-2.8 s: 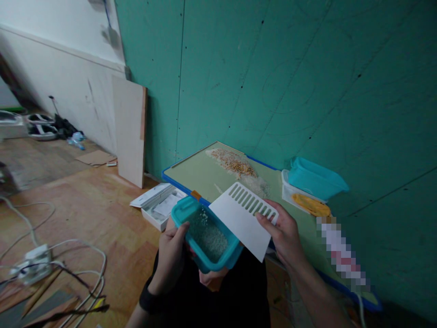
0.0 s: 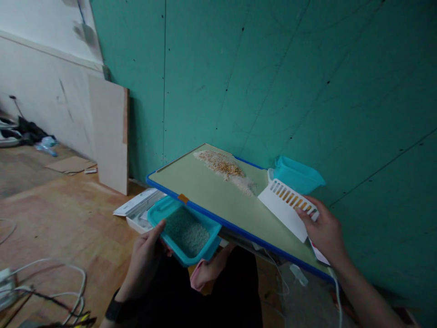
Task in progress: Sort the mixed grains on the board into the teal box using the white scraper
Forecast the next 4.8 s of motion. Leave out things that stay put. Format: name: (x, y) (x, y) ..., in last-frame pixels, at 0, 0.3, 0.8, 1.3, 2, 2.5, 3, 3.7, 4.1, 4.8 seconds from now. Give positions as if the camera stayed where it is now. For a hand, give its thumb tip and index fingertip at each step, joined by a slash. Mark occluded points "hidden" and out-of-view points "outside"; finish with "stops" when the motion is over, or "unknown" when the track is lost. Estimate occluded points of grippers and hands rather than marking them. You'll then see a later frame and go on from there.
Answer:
white slotted scraper: (288, 208) (277, 200) (255, 188) (247, 184) (226, 182) (236, 181) (234, 192) (231, 207) (240, 198) (224, 192)
right hand: (298, 208)/(301, 199) (286, 201)/(289, 192) (264, 187)/(268, 179) (256, 183)/(258, 174) (235, 186)/(231, 175) (245, 184)/(246, 174) unknown

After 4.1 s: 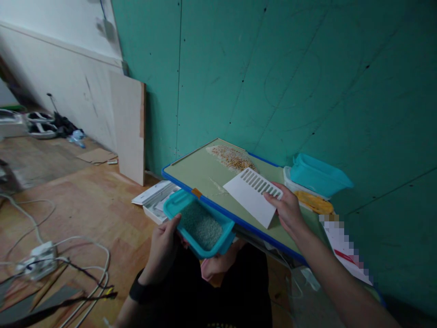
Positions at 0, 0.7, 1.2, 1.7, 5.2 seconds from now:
white slotted scraper: (253, 196) (237, 189) (228, 184) (223, 189) (283, 205)
right hand: (262, 192)/(268, 184) (247, 185)/(253, 175) (236, 179)/(242, 171) (234, 185)/(238, 175) (296, 203)/(298, 193)

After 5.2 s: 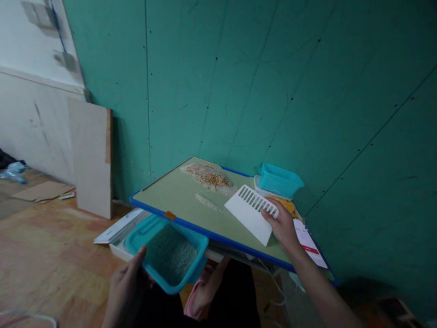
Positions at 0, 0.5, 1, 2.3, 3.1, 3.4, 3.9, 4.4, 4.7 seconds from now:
white slotted scraper: (252, 213) (227, 212) hidden (215, 205) (208, 203) (202, 210) (247, 205) (225, 199) (213, 195)
right hand: (262, 209)/(263, 199) (236, 206)/(239, 198) unknown

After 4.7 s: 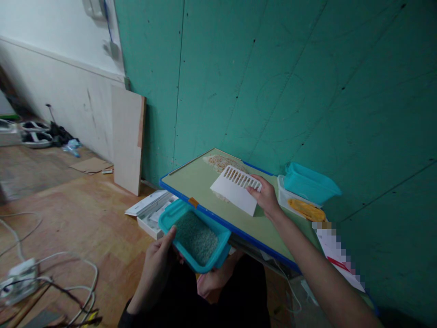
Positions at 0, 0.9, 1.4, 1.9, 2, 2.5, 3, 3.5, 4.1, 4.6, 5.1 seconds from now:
white slotted scraper: (236, 189) (249, 205) (241, 206) (228, 197) (227, 200) (262, 194) (245, 186) (230, 188) (230, 196) (241, 210) (240, 207)
right hand: (246, 187)/(248, 177) (258, 200)/(262, 191) (252, 202)/(255, 190) (238, 194)/(242, 184) (237, 197)/(241, 185) (269, 192)/(276, 183) (254, 184)/(257, 176) (239, 185)/(243, 177) (241, 194)/(245, 183) (251, 205)/(254, 194) (251, 201)/(254, 192)

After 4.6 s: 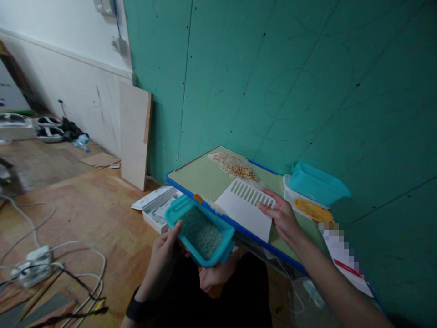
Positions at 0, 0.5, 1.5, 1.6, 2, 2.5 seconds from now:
white slotted scraper: (247, 208) (245, 205) (229, 195) (228, 196) (231, 199) hidden
right hand: (257, 203)/(260, 192) (256, 199)/(259, 190) (239, 192)/(243, 182) (239, 192)/(242, 183) (243, 193)/(247, 184) unknown

